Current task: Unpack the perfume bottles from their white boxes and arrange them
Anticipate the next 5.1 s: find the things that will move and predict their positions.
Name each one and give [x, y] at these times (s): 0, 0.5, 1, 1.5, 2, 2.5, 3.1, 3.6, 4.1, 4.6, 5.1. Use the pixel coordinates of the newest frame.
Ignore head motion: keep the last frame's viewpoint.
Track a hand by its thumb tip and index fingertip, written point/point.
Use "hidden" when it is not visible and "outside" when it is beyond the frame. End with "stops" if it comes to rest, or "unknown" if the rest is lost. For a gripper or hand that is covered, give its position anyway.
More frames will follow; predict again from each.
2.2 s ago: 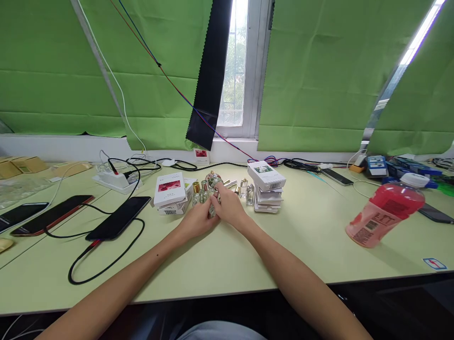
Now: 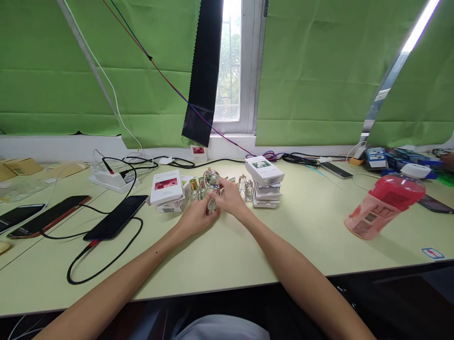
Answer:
clear glass perfume bottle with silver top: [211, 203] [212, 204] [212, 205] [219, 203] [222, 199] [216, 197] [216, 195] [211, 196] stops
oval clear glass perfume bottle: hidden hidden hidden hidden [212, 180] [212, 180] [212, 180] [212, 180] [213, 181] [217, 189] [216, 204]
left hand: [218, 210]/[213, 209] [219, 210]/[214, 206] [219, 210]/[213, 209] [226, 214]/[216, 218] [230, 219]/[229, 217] [217, 207]/[211, 215] [215, 206]/[210, 217] [229, 221]/[216, 231] [229, 223]/[217, 233] [227, 219]/[218, 229] [228, 215]/[215, 222]
right hand: [210, 193]/[216, 191] [210, 191]/[213, 192] [207, 192]/[216, 192] [222, 176]/[218, 187] [226, 176]/[225, 189] [219, 181]/[218, 193] [222, 188]/[216, 185] [226, 187]/[220, 177] [217, 180]/[211, 173] [226, 191]/[222, 182] [220, 214]/[221, 203]

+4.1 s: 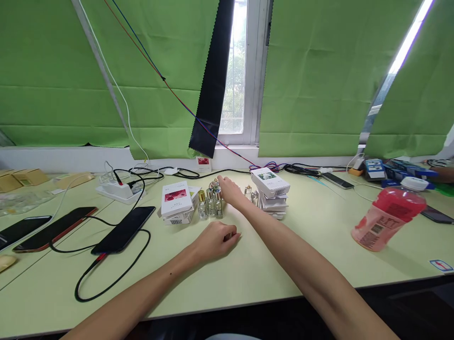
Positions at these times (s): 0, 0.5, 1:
oval clear glass perfume bottle: [223, 192] [228, 200] [230, 214]
left hand: [239, 234]/[227, 244] [237, 229]/[228, 241] [237, 226]/[224, 233]
right hand: [225, 191]/[219, 184] [234, 202]/[230, 192] [230, 224]/[230, 213]

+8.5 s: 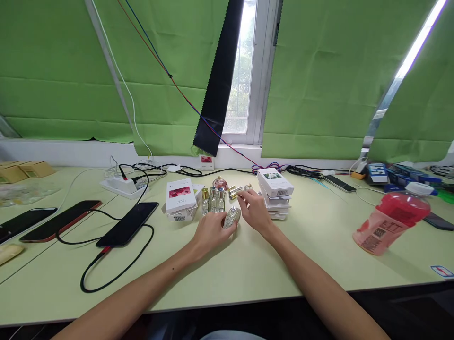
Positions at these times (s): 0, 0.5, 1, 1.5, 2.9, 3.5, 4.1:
right hand: [240, 198]/[235, 198] [235, 201]/[233, 203] [232, 205]/[231, 207] [232, 205]/[232, 210] [231, 207]/[230, 203] [232, 205]/[229, 208] [232, 205]/[230, 210]

